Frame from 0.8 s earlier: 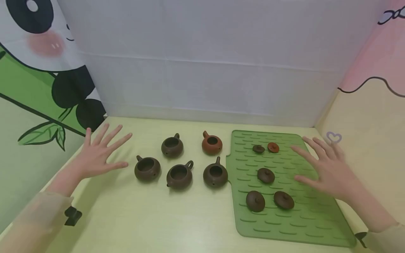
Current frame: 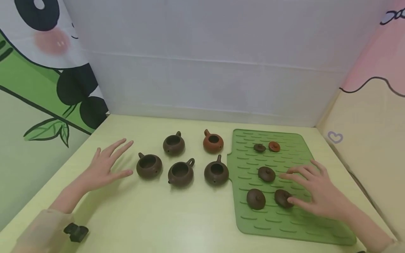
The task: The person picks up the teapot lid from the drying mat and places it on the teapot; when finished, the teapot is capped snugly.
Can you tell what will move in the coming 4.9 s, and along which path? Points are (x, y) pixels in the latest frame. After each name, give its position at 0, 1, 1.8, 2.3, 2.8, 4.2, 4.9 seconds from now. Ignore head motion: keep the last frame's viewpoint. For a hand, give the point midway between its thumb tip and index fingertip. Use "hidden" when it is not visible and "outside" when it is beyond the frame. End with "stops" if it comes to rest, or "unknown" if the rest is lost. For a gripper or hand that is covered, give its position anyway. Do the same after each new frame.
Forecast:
dark brown teapot lid: (283, 199) (283, 199) (284, 198) (281, 184) (261, 158) (157, 139) (146, 155)
left hand: (128, 157) (134, 162) stops
right hand: (277, 187) (280, 195) (280, 195) (277, 182) (258, 154) (157, 136) (142, 152)

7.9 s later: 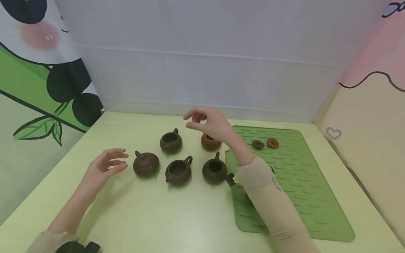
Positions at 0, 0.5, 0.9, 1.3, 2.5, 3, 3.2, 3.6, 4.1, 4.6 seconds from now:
dark brown teapot lid: (265, 171) (265, 171) (265, 171) (265, 171) (265, 171) (266, 171) (265, 171) (265, 170) (265, 169) (260, 162)
left hand: (123, 158) (143, 166) (156, 172) (160, 172) stops
right hand: (180, 124) (213, 118) (233, 129) (245, 149) (261, 166) (261, 167) (261, 167) (261, 168) (261, 166) (257, 160)

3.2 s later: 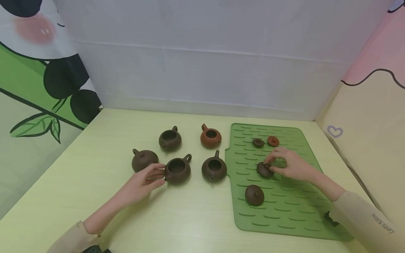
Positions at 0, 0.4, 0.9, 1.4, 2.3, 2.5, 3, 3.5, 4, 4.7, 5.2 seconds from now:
dark brown teapot lid: (265, 169) (265, 169) (264, 169) (260, 162) (223, 153) (212, 153) (189, 158) (179, 165) stops
right hand: (261, 166) (261, 167) (261, 165) (256, 158) (220, 149) (210, 149) (186, 154) (176, 160) (173, 162) (173, 164) (177, 157)

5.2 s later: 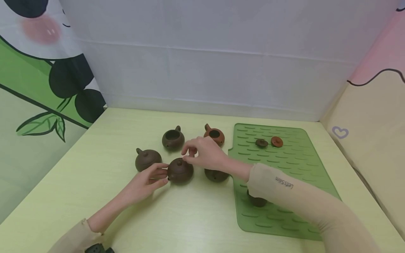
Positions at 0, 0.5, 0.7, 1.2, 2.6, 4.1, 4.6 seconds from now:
left hand: (164, 172) (164, 172) (164, 172) (163, 172) (197, 174) (205, 163) (206, 165)
right hand: (179, 157) (181, 153) (182, 150) (196, 144) (253, 127) (255, 135) (257, 140)

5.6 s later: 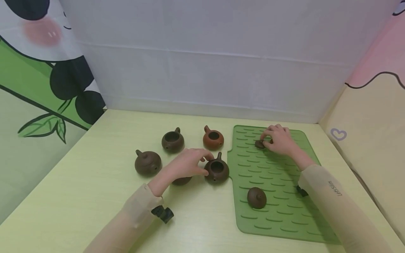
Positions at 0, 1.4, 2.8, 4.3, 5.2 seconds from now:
small dark brown teapot lid: (259, 144) (241, 139) (219, 163) (216, 166) (217, 167)
left hand: (205, 167) (204, 166) (204, 166) (204, 166) (183, 137)
right hand: (256, 141) (238, 137) (216, 163) (214, 162) (230, 156)

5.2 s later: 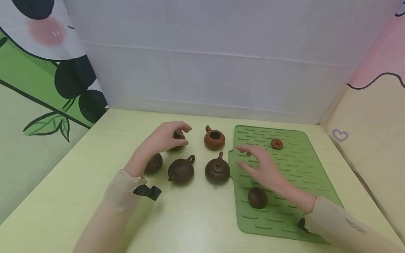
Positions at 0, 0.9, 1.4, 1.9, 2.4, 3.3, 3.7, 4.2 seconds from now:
domed dark brown teapot lid: (258, 197) (258, 197) (258, 197) (258, 197) (258, 197) (256, 196) (255, 186) (245, 160)
left hand: (184, 137) (167, 134) (165, 137) stops
right hand: (230, 156) (245, 166) (251, 178) (252, 187) (254, 196) (252, 193) (251, 182) (240, 157)

